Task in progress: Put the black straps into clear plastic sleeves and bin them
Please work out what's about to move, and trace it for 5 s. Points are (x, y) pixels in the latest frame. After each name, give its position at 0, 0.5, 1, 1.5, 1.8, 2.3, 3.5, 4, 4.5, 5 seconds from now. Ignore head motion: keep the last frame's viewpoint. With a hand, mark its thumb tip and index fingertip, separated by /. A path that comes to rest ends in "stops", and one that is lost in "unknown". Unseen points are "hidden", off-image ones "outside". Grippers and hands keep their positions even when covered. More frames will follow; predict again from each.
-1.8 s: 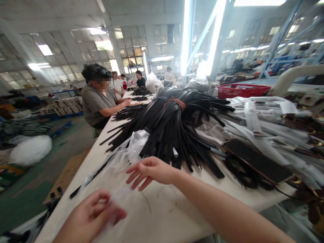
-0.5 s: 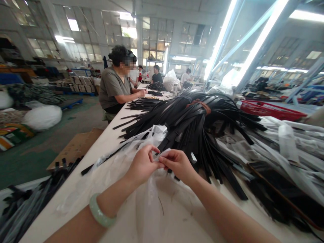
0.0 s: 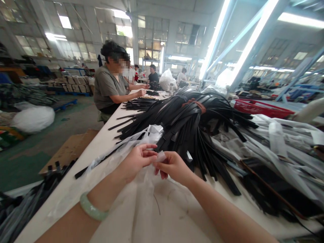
clear plastic sleeve: (147, 199) (147, 198) (146, 197) (148, 201) (148, 201) (146, 202) (144, 204) (148, 206) (141, 208) (141, 213)
black strap: hidden hidden (184, 131) (188, 126) (187, 127) (187, 127) (178, 131) (171, 139) (169, 148) (162, 166)
left hand: (161, 157)/(158, 147) (161, 157)/(158, 149) (160, 157)/(156, 147) (164, 164)/(160, 150) (164, 166)/(161, 150) (164, 166)/(161, 150) (164, 165)/(161, 152) (165, 166)/(159, 150) (165, 164)/(158, 148) (165, 163)/(158, 148)
right hand: (151, 163)/(156, 167) (154, 164)/(160, 167) (169, 146)/(176, 156) (178, 140)/(182, 147) (169, 145)/(173, 149) (167, 146)/(171, 151) (159, 156)/(162, 159) (159, 152)/(158, 158) (161, 150)/(158, 156) (166, 145)/(159, 152)

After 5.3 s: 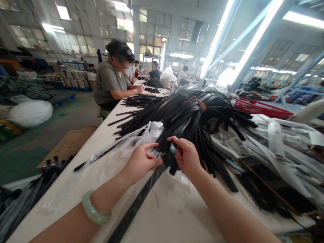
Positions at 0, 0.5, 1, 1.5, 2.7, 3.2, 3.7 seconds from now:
clear plastic sleeve: (134, 208) (136, 209) (135, 211) (135, 214) outside hidden hidden
black strap: (167, 159) (166, 160) (159, 167) (156, 174) (120, 241) hidden hidden
left hand: (164, 162)/(159, 146) (165, 159)/(161, 146) (163, 157)/(159, 147) (162, 157)/(159, 146) (145, 207)/(141, 218) unknown
right hand: (173, 138)/(169, 141) (176, 134)/(172, 136) (173, 137)/(168, 144) (174, 137)/(173, 142) (161, 159)/(162, 165) unknown

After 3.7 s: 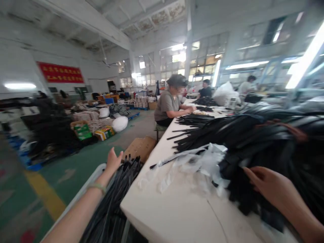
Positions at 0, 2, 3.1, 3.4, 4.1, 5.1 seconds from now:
clear plastic sleeve: hidden hidden (224, 211) (218, 209) (230, 225) (222, 220)
black strap: hidden hidden hidden hidden (287, 154) (263, 158)
right hand: (241, 170)/(248, 177) (218, 188)/(209, 172) (225, 171)/(221, 172) (225, 171)/(224, 175) (276, 164)/(281, 175) (237, 176)/(251, 188)

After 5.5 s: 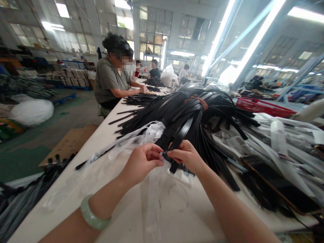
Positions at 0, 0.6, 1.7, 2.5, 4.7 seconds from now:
clear plastic sleeve: (153, 202) (154, 203) (142, 206) (133, 211) outside
black strap: (183, 130) (178, 133) (164, 160) (158, 169) outside
left hand: (165, 164)/(163, 152) (165, 165)/(164, 154) (165, 157)/(158, 145) (164, 156)/(157, 144) outside
right hand: (168, 153)/(177, 159) (163, 158)/(173, 164) (170, 138)/(163, 143) (171, 140)/(164, 142) unknown

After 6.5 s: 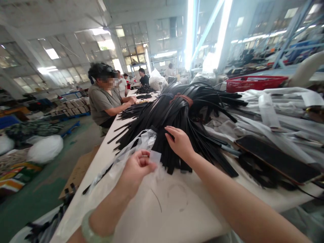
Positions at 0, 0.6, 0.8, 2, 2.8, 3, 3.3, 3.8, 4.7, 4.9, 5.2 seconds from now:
clear plastic sleeve: (139, 199) (143, 203) (141, 201) (144, 204) (139, 208) (141, 211) (144, 213) (142, 215) (137, 219) (134, 221) outside
black strap: hidden (178, 116) (168, 123) (166, 131) (157, 155) (155, 165) (161, 159) (155, 171) (144, 193) (141, 195) outside
left hand: (158, 167)/(149, 158) (160, 165)/(158, 158) (157, 164)/(154, 155) (159, 164)/(156, 169) (156, 163)/(154, 170) (158, 168)/(155, 171) (159, 168)/(155, 174) unknown
right hand: (164, 136)/(161, 130) (174, 126)/(176, 125) (163, 143)/(163, 135) (162, 135)/(159, 143) (152, 150)/(150, 154) (153, 150)/(153, 155) (162, 136)/(158, 142) (160, 142)/(160, 145) (146, 159)/(154, 168) (145, 160)/(153, 168) (147, 178)/(148, 183)

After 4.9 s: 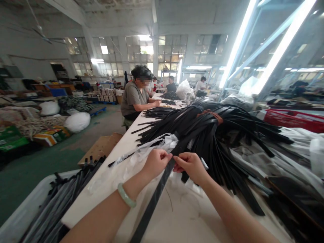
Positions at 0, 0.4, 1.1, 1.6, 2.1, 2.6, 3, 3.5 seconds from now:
clear plastic sleeve: (152, 202) outside hidden hidden hidden hidden hidden hidden
black strap: (161, 184) outside hidden hidden hidden hidden hidden hidden
clear plastic sleeve: hidden hidden hidden (92, 219) (134, 195) (165, 177) (161, 176) (160, 176)
left hand: (174, 155)/(170, 162) outside (90, 171)/(88, 166) (76, 242)/outside unknown
right hand: (172, 156)/(175, 166) (170, 172)/(168, 177) (180, 154)/(181, 158) (158, 192)/(147, 171) (146, 236)/(129, 217) (166, 159)/(165, 166) (159, 176)/(160, 186) (160, 171)/(163, 184)

